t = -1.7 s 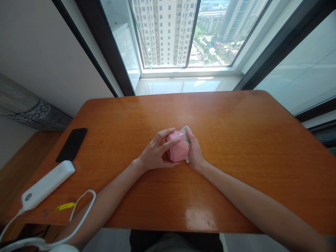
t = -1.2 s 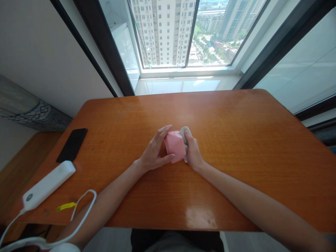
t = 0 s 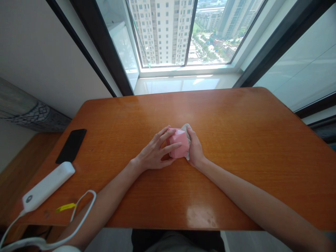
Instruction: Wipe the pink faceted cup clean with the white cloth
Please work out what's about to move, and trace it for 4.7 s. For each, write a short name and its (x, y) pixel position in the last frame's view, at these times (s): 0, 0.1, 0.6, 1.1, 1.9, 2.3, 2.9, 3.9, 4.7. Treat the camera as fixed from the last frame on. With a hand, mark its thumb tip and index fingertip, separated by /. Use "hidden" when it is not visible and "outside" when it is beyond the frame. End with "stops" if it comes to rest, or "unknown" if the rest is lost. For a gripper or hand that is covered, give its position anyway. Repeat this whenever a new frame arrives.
pink faceted cup: (179, 143) (179, 144) (174, 145) (177, 145) (175, 146) stops
left hand: (173, 157)/(181, 146) (174, 158)/(181, 146) (175, 159)/(171, 129) (174, 157)/(178, 139) (176, 162)/(175, 135) (177, 170)/(171, 130) (177, 170)/(169, 128) (177, 163)/(177, 138) (176, 165)/(171, 131)
right hand: (187, 126)/(183, 138) (187, 127)/(183, 138) (185, 130)/(182, 146) (187, 127)/(183, 140) (186, 129)/(182, 144) (185, 129)/(181, 143) (185, 129)/(181, 144) stops

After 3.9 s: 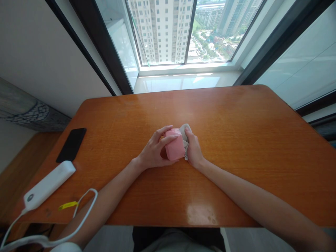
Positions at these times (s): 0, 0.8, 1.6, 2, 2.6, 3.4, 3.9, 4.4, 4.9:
left hand: (177, 161)/(177, 136) (176, 163)/(171, 129) (177, 161)/(171, 126) (177, 164)/(174, 133) (177, 162)/(174, 131) (178, 163)/(170, 128) (178, 167)/(171, 130) (178, 160)/(171, 126) (178, 162)/(176, 133)

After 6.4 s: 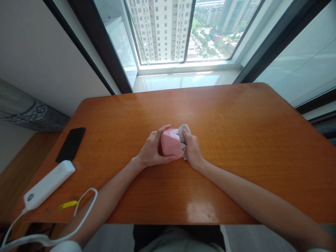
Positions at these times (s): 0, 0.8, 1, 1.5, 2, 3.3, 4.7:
left hand: (176, 159)/(169, 125) (176, 163)/(169, 124) (177, 160)/(176, 132) (178, 167)/(172, 127) (176, 165)/(169, 125) (177, 160)/(174, 129) (177, 160)/(170, 125)
right hand: (183, 128)/(179, 144) (184, 128)/(182, 143) (187, 126)/(184, 139) (186, 126)/(183, 139) (185, 127)/(183, 141) (186, 125)/(183, 139) (186, 128)/(183, 144)

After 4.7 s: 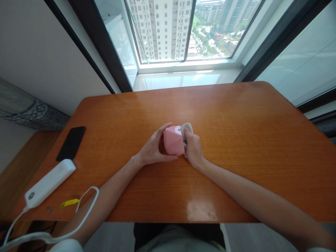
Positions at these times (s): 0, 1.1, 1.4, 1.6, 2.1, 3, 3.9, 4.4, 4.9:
pink faceted cup: (174, 141) (172, 141) (175, 141) (174, 142) (175, 141) (170, 142) (164, 151) (158, 145) (161, 138)
white cloth: (185, 134) (183, 135) (185, 133) (185, 133) (185, 133) (182, 137) (175, 159) (182, 148) (179, 123)
left hand: (177, 159)/(170, 123) (177, 159)/(170, 124) (178, 163)/(174, 128) (178, 161)/(173, 127) (177, 159)/(174, 129) (174, 154)/(169, 125) (162, 149)/(174, 143) (152, 137)/(169, 137) (154, 137)/(167, 126)
right hand: (186, 127)/(183, 143) (183, 127)/(181, 143) (186, 124)/(182, 141) (184, 127)/(183, 143) (185, 126)/(183, 142) (183, 127)/(181, 143) (168, 164)/(171, 163) (195, 140)/(183, 148) (181, 141)/(177, 121)

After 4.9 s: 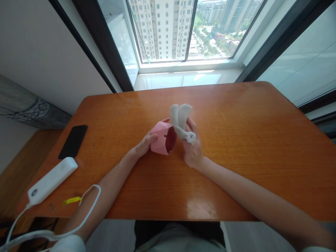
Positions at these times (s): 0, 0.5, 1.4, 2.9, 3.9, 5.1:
pink faceted cup: (163, 137) (165, 148) (163, 136) hidden (162, 139) hidden
white cloth: (181, 122) (172, 137) (172, 134) (166, 140) (169, 134) (171, 136)
left hand: (156, 136)/(169, 125) (165, 148)/(172, 139) (167, 137)/(164, 129) unknown
right hand: (184, 140)/(180, 120) (170, 144)/(170, 126) (173, 141)/(172, 121) (166, 152)/(162, 131) (170, 144)/(169, 123) (172, 146)/(171, 125)

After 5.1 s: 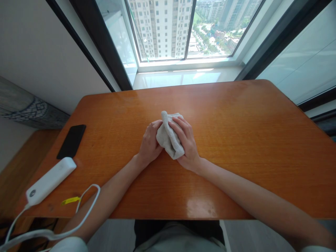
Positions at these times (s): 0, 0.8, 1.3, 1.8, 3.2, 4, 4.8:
white cloth: (170, 135) (163, 143) (165, 137) (165, 134) (168, 131) (165, 132) (187, 122)
left hand: (167, 137)/(164, 122) (169, 141)/(170, 131) unknown
right hand: (171, 146)/(169, 124) (160, 161)/(152, 142) (164, 152)/(158, 132) (169, 146)/(163, 129) (172, 140)/(168, 123) (166, 147)/(160, 128) (193, 119)/(185, 118)

